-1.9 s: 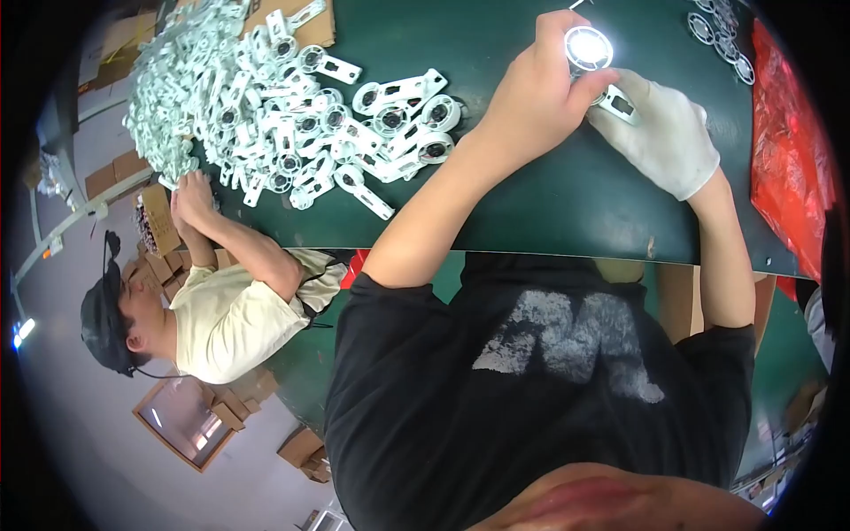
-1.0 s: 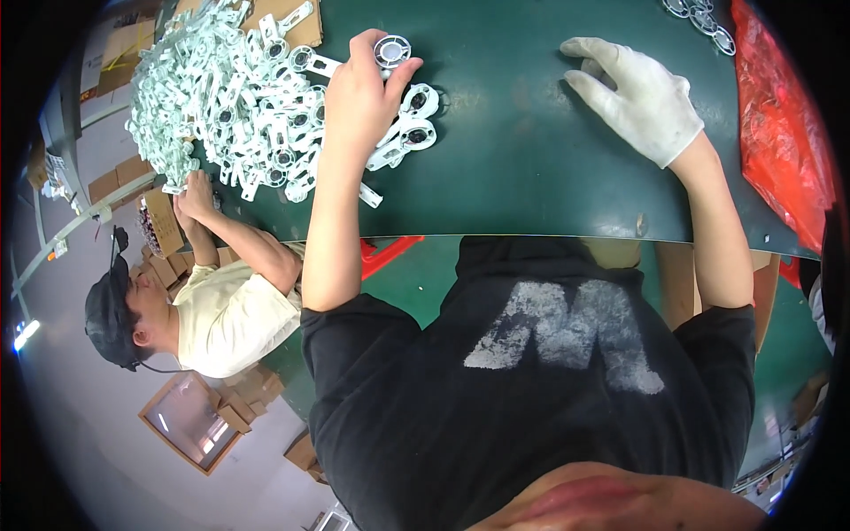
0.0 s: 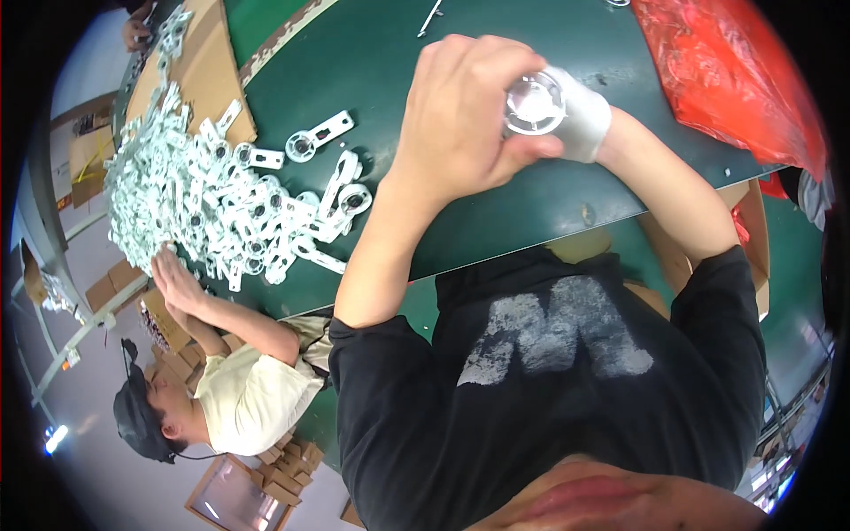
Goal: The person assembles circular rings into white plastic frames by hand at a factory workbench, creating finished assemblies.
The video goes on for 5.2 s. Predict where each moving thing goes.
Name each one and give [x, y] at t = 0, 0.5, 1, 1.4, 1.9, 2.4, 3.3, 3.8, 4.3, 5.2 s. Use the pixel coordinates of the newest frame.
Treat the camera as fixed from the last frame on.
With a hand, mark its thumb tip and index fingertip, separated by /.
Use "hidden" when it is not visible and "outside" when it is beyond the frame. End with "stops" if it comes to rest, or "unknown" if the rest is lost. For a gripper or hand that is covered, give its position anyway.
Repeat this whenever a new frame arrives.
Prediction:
chrome spoked ring: [534, 104] [406, 63] [464, 68] [460, 67] [488, 76] [461, 89] hidden hidden hidden hidden
white plastic frame: [365, 89] [482, 35] [486, 66] [484, 64] [497, 70] [475, 70] outside outside outside hidden
white plastic frame: [319, 137] [319, 137] [319, 137] [319, 137] [319, 137] [319, 137] [319, 137] [328, 125] [381, 88] [513, 24]
chrome spoked ring: hidden hidden hidden hidden hidden hidden hidden hidden outside [476, 81]
left hand: [573, 156]/[537, 60] [425, 74]/[390, 31] [488, 92]/[458, 41] [490, 90]/[459, 41] [488, 98]/[482, 53] [493, 89]/[485, 54] [220, 32]/[229, 21] [319, 141]/[304, 133] outside [495, 102]/[477, 63]
right hand: [494, 65]/[460, 85] [473, 50]/[465, 3] [485, 76]/[466, 20] [481, 75]/[457, 8] [463, 106]/[486, 115] [469, 101]/[470, 81] [464, 81]/[462, 76] [459, 97]/[453, 76] outside [528, 35]/[529, 27]

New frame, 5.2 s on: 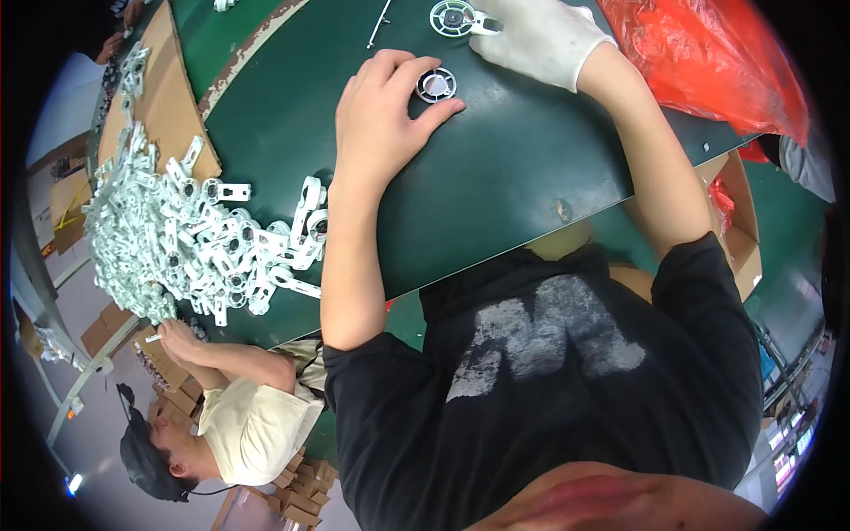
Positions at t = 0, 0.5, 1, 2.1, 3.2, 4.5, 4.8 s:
white plastic frame: [466, 21] [459, 90] [457, 86] [425, 79] stops
chrome spoked ring: [436, 86] [432, 84] [435, 85] [424, 92] [411, 95] hidden [387, 118]
left hand: [457, 105]/[434, 67] [471, 105]/[421, 62] [470, 108]/[423, 65] [448, 94]/[442, 54] [378, 71]/[422, 47] [319, 79]/[330, 66] [418, 85]/[402, 65]
right hand: [484, 31]/[485, 22] [475, 98]/[462, 77] [476, 99]/[459, 70] [421, 111]/[421, 99] [432, 106]/[432, 85] [439, 117]/[461, 130] [432, 113]/[443, 126]

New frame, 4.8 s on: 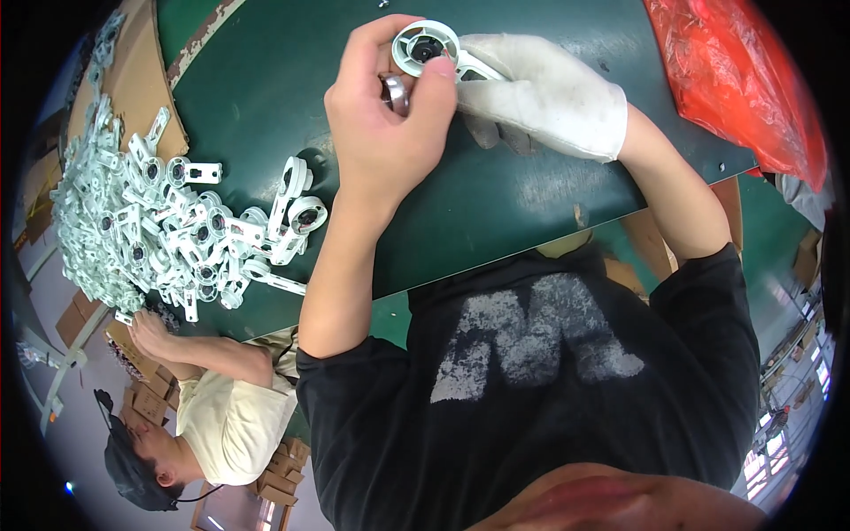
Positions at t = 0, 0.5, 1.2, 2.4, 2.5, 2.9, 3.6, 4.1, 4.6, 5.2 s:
white plastic frame: [452, 57] [446, 61] [437, 64] [468, 83] [473, 81] [481, 79] [466, 70] [405, 44] outside outside
chrome spoked ring: [393, 93] [404, 84] [401, 78] [439, 66] [442, 66] [447, 68] [453, 81] [368, 29] hidden hidden
white plastic frame: [287, 194] [287, 194] [287, 194] [287, 194] [287, 194] [287, 194] [287, 194] [287, 194] [287, 194] outside
left hand: [437, 57]/[419, 32] [426, 61]/[429, 28] [431, 63]/[428, 40] [462, 89]/[439, 26] [466, 97]/[446, 28] [477, 95]/[444, 29] [461, 74]/[473, 41] outside/[370, 19] [282, 104]/[259, 95] outside
right hand: [453, 93]/[459, 109] [457, 92]/[467, 101] [458, 91]/[465, 81] [488, 93]/[501, 115] [487, 96]/[502, 117] [491, 97]/[502, 122] [433, 101]/[445, 90] [444, 78]/[446, 62] [442, 86]/[434, 75] [463, 21]/outside

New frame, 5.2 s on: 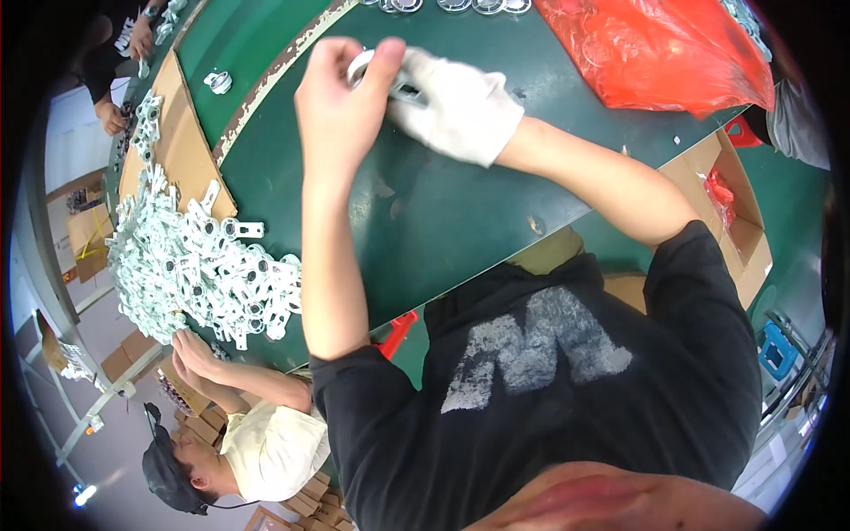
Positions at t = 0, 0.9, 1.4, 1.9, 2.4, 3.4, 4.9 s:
white plastic frame: [388, 80] [416, 73] [410, 133] [403, 141] [392, 142] hidden [245, 37]
chrome spoked ring: hidden [368, 110] [396, 140] [400, 142] [397, 149] hidden hidden
white plastic frame: [316, 263] [316, 263] [316, 263] [316, 263] [316, 263] [316, 263] [446, 9]
left hand: [384, 44]/[361, 61] [391, 120]/[357, 81] [417, 158]/[390, 121] [420, 154]/[375, 116] [416, 163]/[367, 121] [204, 123]/[213, 120] [419, 56]/[396, 40]
right hand: [394, 104]/[383, 63] [438, 85]/[437, 73] [439, 134]/[438, 125] [433, 142]/[432, 127] [388, 169]/[421, 176] [388, 134]/[388, 105] [431, 19]/[435, 34]

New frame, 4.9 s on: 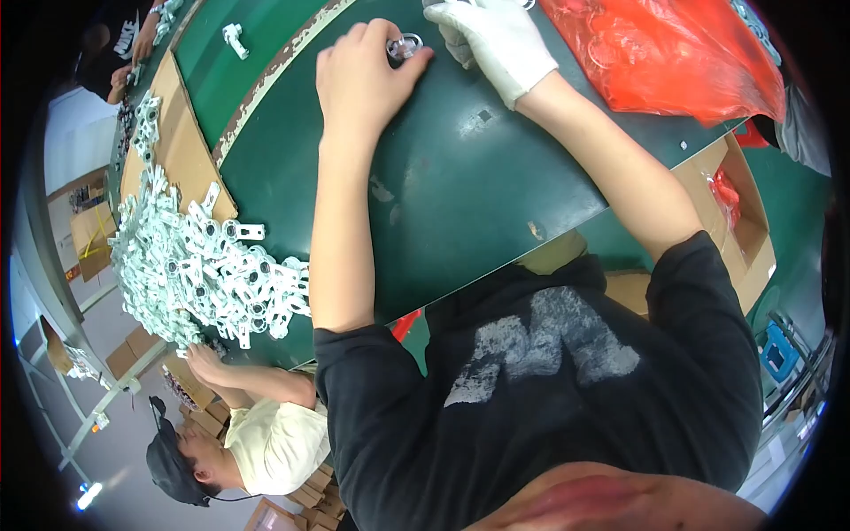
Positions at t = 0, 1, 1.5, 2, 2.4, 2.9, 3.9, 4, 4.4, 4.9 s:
white plastic frame: [445, 5] [420, 56] [429, 114] [424, 116] [418, 122] [401, 118] hidden hidden hidden [217, 55]
chrome spoked ring: [404, 48] [417, 106] [402, 119] [404, 118] [401, 123] [399, 128] hidden hidden hidden hidden
white plastic frame: [243, 231] [243, 231] [243, 231] [243, 231] [243, 231] [243, 231] [243, 231] [243, 231] [244, 230] [264, 184]
left hand: [418, 53]/[394, 37] [437, 124]/[402, 80] [425, 133]/[388, 94] [427, 138]/[398, 96] [424, 139]/[398, 97] [412, 145]/[381, 95] [224, 83]/[246, 83] [192, 106]/[213, 97] [242, 212]/[226, 222] [257, 173]/[249, 174]
right hand: [430, 16]/[434, 31] [431, 73]/[440, 64] [438, 124]/[432, 100] [435, 125]/[435, 103] [429, 129]/[436, 114] [394, 147]/[406, 154] [393, 124]/[390, 96] [398, 127]/[395, 108] [399, 138]/[397, 126] [383, 156]/[375, 116]

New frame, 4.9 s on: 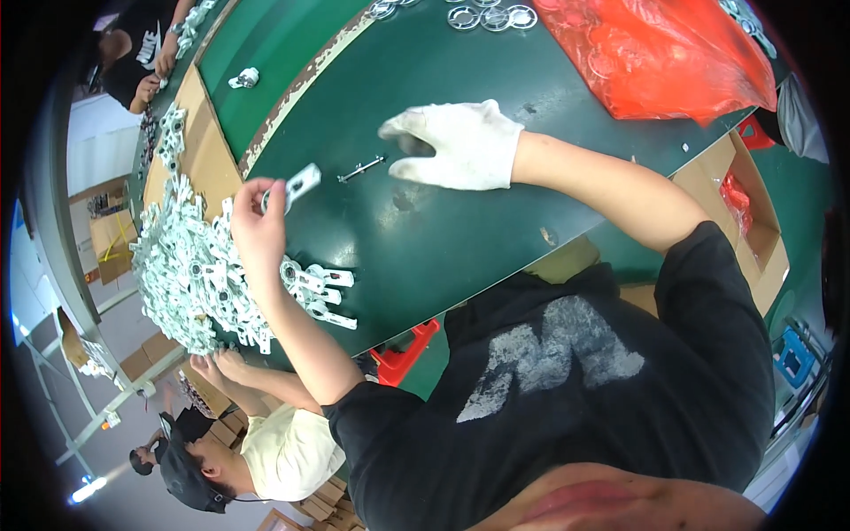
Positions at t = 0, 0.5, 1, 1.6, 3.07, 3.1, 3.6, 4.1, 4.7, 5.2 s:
white plastic frame: [292, 189] outside [433, 34] [414, 101] [429, 150] [430, 152] [411, 151] [394, 119] hidden hidden
chrome spoked ring: hidden [454, 17] [423, 129] [428, 152] [422, 137] [421, 138] [427, 152] [385, 101] hidden hidden
white plastic frame: hidden hidden hidden hidden hidden hidden hidden hidden [300, 267] [305, 223]
left hand: [282, 183]/[275, 184] [457, 31]/[451, 13] [450, 147]/[412, 132] [447, 164]/[412, 132] [436, 152]/[401, 119] [436, 153]/[403, 120] [416, 160]/[415, 126] [363, 95]/[374, 106] [315, 260]/[288, 266] [312, 224]/[292, 219]
right hand: [403, 166]/[395, 130] [459, 15]/[453, 10] [430, 51]/[425, 38] [422, 107]/[430, 85] [421, 145]/[427, 133] [417, 144]/[429, 140] [414, 171]/[417, 146] [428, 129]/[428, 100] [426, 131]/[425, 119] [423, 143]/[422, 133]

